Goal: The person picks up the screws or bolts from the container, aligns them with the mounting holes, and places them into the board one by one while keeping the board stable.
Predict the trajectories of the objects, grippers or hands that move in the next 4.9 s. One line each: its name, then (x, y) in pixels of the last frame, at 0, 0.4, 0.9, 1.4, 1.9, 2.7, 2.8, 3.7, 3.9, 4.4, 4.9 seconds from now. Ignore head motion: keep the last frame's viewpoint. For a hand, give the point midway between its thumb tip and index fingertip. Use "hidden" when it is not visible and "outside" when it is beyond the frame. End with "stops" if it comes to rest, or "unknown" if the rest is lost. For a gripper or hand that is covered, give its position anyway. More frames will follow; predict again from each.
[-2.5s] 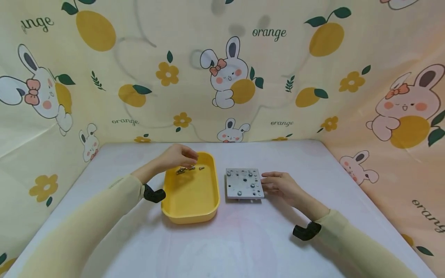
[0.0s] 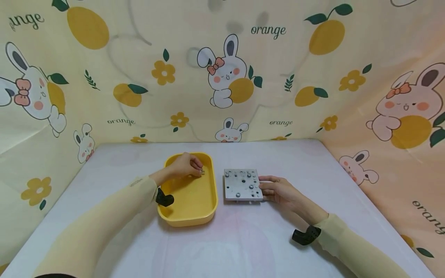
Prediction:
small silver screw: (202, 172) (202, 163) (228, 165) (241, 164) (243, 168) (244, 171) stops
left hand: (205, 171) (206, 162) (231, 162) (245, 162) (246, 167) (248, 169) (248, 169) (219, 150) (200, 153) (195, 163) (198, 164)

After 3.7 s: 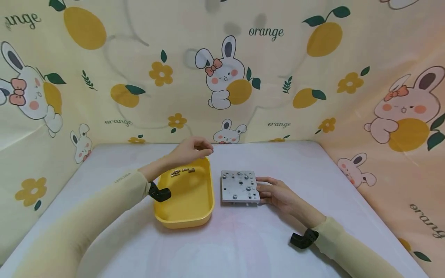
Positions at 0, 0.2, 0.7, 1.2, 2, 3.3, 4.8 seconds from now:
large silver bolt: (191, 171) (191, 171) (191, 171) (191, 171) (195, 171) (201, 178) (241, 180)
left hand: (216, 152) (198, 154) (192, 164) (196, 166) (200, 169) (204, 177) (246, 178)

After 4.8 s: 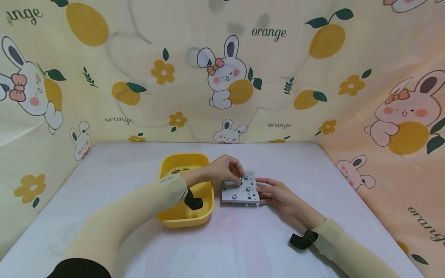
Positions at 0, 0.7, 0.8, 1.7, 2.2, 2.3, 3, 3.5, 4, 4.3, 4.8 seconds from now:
slim silver screw: hidden hidden hidden hidden hidden hidden (187, 169) (191, 173) (197, 172) (202, 176) (205, 183)
left hand: (246, 178) (247, 181) (247, 180) (223, 164) (192, 167) (192, 166) (191, 167) (194, 172) (197, 170) (202, 174) (209, 182)

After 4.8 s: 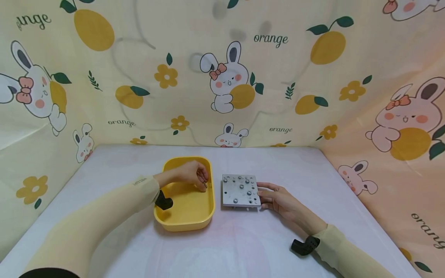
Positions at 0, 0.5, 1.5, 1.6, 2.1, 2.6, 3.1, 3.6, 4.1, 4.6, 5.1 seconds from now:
slim silver screw: (207, 185) (206, 185) (209, 161) (214, 159) (236, 169) (252, 175) stops
left hand: (210, 185) (211, 184) (214, 157) (219, 155) (242, 165) (257, 171) stops

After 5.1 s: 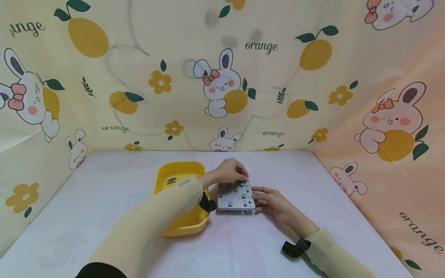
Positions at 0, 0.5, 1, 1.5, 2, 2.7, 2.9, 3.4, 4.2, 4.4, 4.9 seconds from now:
silver screw: (173, 179) (173, 179) (173, 179) (173, 179) (182, 183) (195, 189) (196, 195) (200, 199) (201, 203) (202, 202) (199, 193)
left hand: (251, 176) (232, 168) (186, 167) (186, 171) (184, 179) (197, 191) (200, 195) (204, 198) (205, 202) (206, 203) (204, 191)

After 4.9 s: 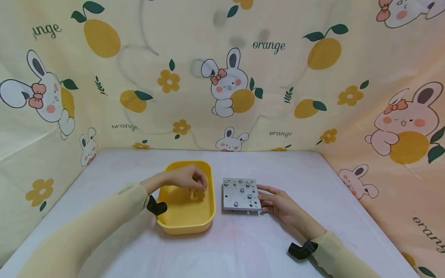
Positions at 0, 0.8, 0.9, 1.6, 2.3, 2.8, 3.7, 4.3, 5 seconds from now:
silver screw: (204, 192) (223, 177) (226, 178) (246, 184) (253, 188) stops
left hand: (209, 189) (229, 172) (231, 174) (250, 181) (258, 184) (258, 187) (200, 168) (193, 172) (195, 173)

